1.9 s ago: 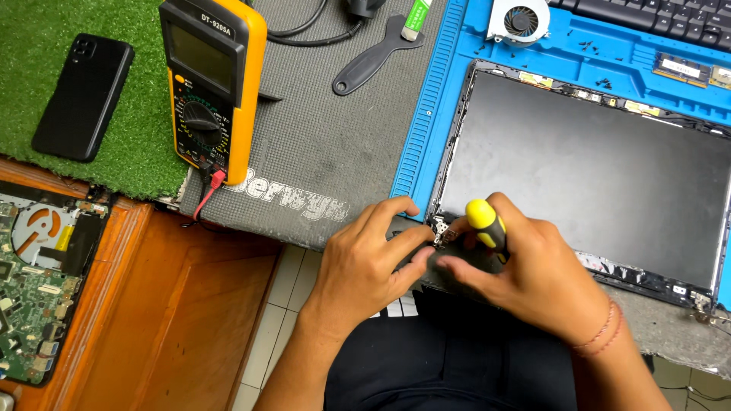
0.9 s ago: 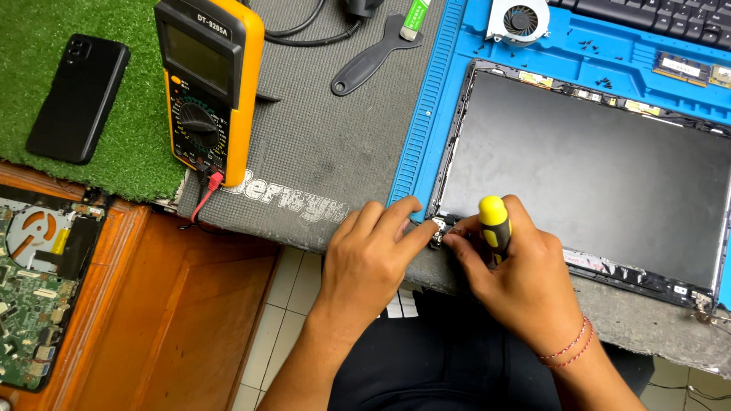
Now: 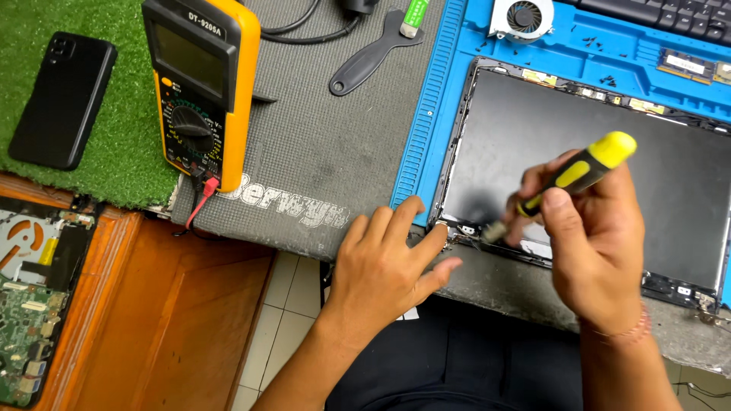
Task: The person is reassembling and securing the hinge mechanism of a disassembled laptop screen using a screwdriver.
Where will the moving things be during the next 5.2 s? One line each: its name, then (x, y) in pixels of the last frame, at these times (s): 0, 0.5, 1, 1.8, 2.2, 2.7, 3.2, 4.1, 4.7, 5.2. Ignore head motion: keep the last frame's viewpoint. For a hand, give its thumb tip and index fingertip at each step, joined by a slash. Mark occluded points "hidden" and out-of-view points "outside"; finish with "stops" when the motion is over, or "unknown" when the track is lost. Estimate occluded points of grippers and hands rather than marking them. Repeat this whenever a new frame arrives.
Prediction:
yellow and black screwdriver: (562, 183) (532, 185) (518, 204) (546, 200) (553, 213) (567, 217) (568, 222) (515, 194) (494, 203) (495, 202)
left hand: (458, 253)/(435, 234) (452, 246)/(438, 235) (449, 244)/(438, 232) (436, 228)/(436, 226) (428, 227)/(429, 224) (429, 228)/(428, 227) (426, 229)/(428, 227) (416, 215)/(409, 223) (419, 217)/(433, 199) (501, 228)/(521, 156)
right hand: (552, 198)/(551, 182) (515, 198)/(529, 177) (494, 216)/(516, 196) (529, 211)/(553, 188) (534, 223)/(563, 200) (547, 230)/(579, 204) (542, 237)/(576, 209) (491, 214)/(519, 188) (448, 223)/(497, 194) (466, 227)/(477, 195)

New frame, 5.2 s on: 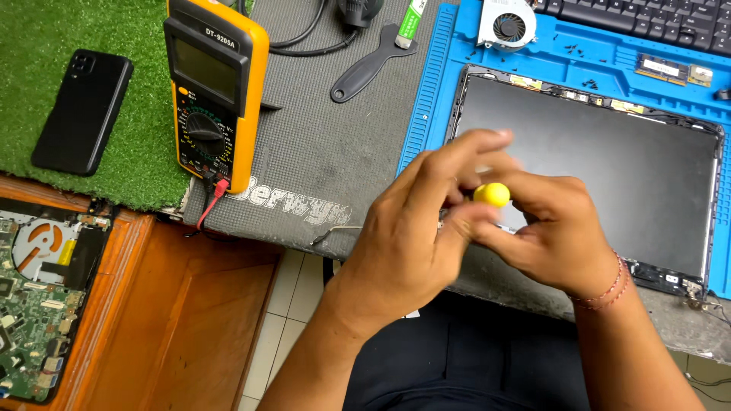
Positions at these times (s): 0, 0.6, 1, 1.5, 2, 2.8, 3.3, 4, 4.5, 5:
yellow and black screwdriver: (487, 195) (501, 204) (484, 197) (471, 201) (568, 210) (658, 258) outside outside (725, 245) (524, 202)
tiny black screw: hidden hidden hidden hidden hidden hidden (608, 285) (639, 316) (560, 227) hidden
left hand: (489, 213)/(502, 145) (504, 198)/(536, 162) (469, 189)/(519, 155) (494, 206)/(495, 150) (416, 136)/(424, 91) (416, 117)/(414, 106) (594, 278)/(608, 288) (599, 298)/(610, 304) (524, 277)/(554, 245) (454, 252)/(435, 234)
right hand: (460, 220)/(469, 190) (484, 209)/(506, 212) (459, 218)/(478, 199) (459, 220)/(472, 203) (535, 220)/(549, 196) (653, 263)/(655, 241) outside outside outside/(728, 227) (495, 220)/(499, 192)

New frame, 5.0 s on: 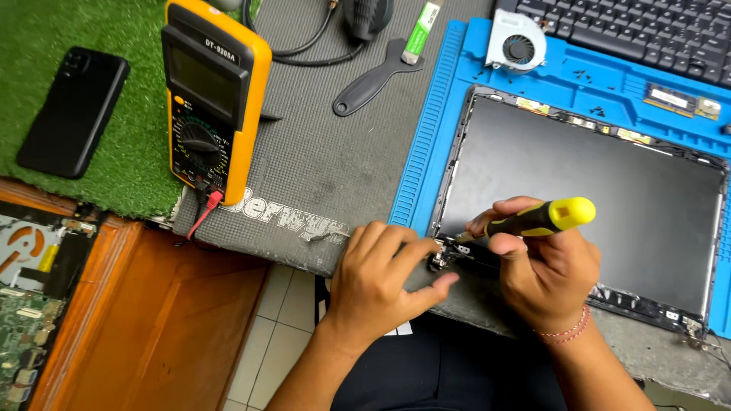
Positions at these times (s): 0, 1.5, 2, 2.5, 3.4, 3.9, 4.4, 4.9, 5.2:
yellow and black screwdriver: (528, 223) (553, 248) (546, 256) (537, 247) (580, 201) (528, 217) (511, 239) (534, 212) (569, 210)
left hand: (453, 269)/(434, 250) (442, 250)/(436, 247) (440, 249)/(433, 248) (453, 257)/(439, 246) (456, 237)/(443, 238) (446, 231)/(455, 225) (435, 209)/(456, 204) (410, 215)/(424, 212) (428, 249)/(430, 236)
right hand: (498, 239)/(502, 210) (522, 265)/(536, 235) (511, 275)/(526, 241) (502, 273)/(524, 237) (552, 213)/(567, 193) (497, 236)/(519, 210) (476, 248)/(502, 226) (496, 229)/(519, 208) (532, 218)/(559, 204)

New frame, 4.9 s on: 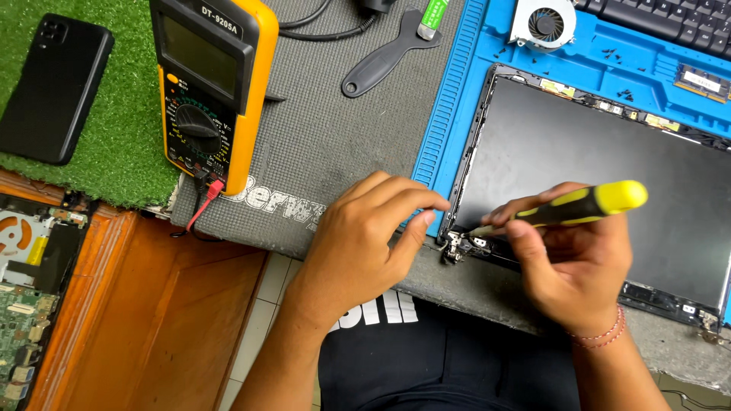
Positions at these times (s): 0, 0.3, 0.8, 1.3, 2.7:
yellow and black screwdriver: (560, 209) (599, 208) (619, 219) (622, 238) (555, 237)
left hand: (428, 213)/(443, 209) (444, 247)/(447, 233) (479, 263)/(467, 240) (511, 256)/(506, 252) (512, 264)/(497, 219)
right hand: (517, 226)/(544, 204) (557, 216)/(587, 201) (596, 228)/(608, 203) (598, 247)/(612, 220) (508, 247)/(542, 227)

